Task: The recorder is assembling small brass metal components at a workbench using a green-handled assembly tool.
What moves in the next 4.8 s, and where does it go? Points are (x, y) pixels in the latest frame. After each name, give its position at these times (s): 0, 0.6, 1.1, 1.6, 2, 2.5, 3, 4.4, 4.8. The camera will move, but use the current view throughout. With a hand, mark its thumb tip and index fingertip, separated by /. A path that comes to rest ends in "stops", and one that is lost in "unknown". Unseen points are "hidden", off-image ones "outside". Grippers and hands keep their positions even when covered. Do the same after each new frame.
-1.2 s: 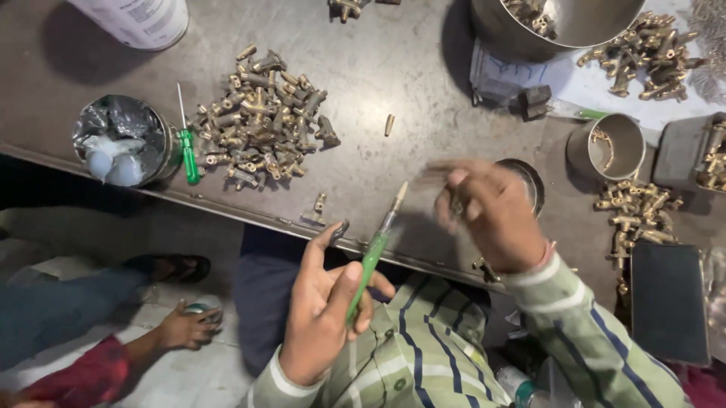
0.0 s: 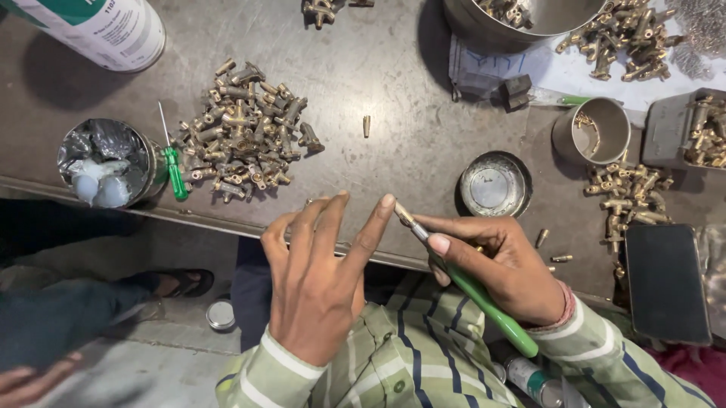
green-handled assembly tool: (474, 292) (413, 247) (345, 238) (344, 240) (346, 244) (370, 233) (376, 241) (359, 249) (354, 255)
brass valve body: (480, 249) (451, 220) (431, 176) (412, 180) (417, 189) (423, 180) (443, 163) (427, 193) (422, 199)
small tapered brass plug: (403, 213) (399, 160) (404, 185) hidden hidden hidden (426, 182) hidden hidden
left hand: (351, 258)/(387, 198) (392, 262)/(360, 206) (329, 259)/(314, 236) (330, 253)/(313, 224) (330, 258)/(312, 228) (360, 246)/(352, 222) (360, 253)/(353, 220) (346, 264)/(335, 230) (343, 265)/(327, 225)
right hand: (437, 243)/(409, 220) (410, 210)/(398, 201) (449, 157)/(426, 150) (433, 180)/(410, 159) (435, 183)/(416, 168) (438, 177)/(421, 165) (458, 160)/(442, 151) (452, 191)/(424, 161) (438, 207)/(428, 179)

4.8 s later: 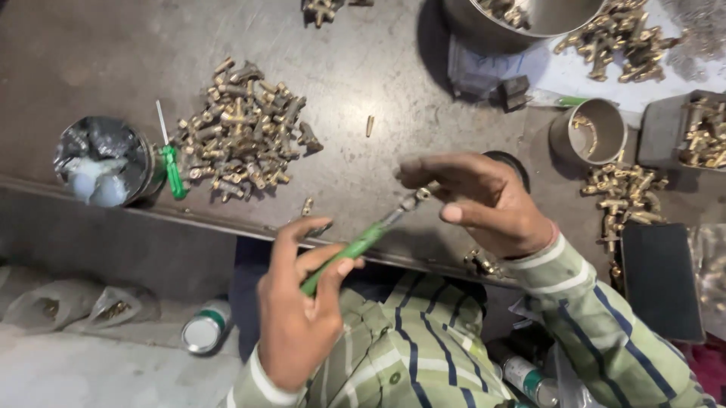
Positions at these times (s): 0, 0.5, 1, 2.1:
green-handled assembly tool: (353, 249) (354, 247) (339, 247) (336, 238)
left hand: (342, 259)/(327, 219) (344, 256)/(322, 213) (328, 263)/(304, 227) (325, 264)/(316, 220)
right hand: (437, 202)/(427, 174) (442, 195)/(429, 178) (483, 47)/(480, 39) (385, 212)/(390, 200)

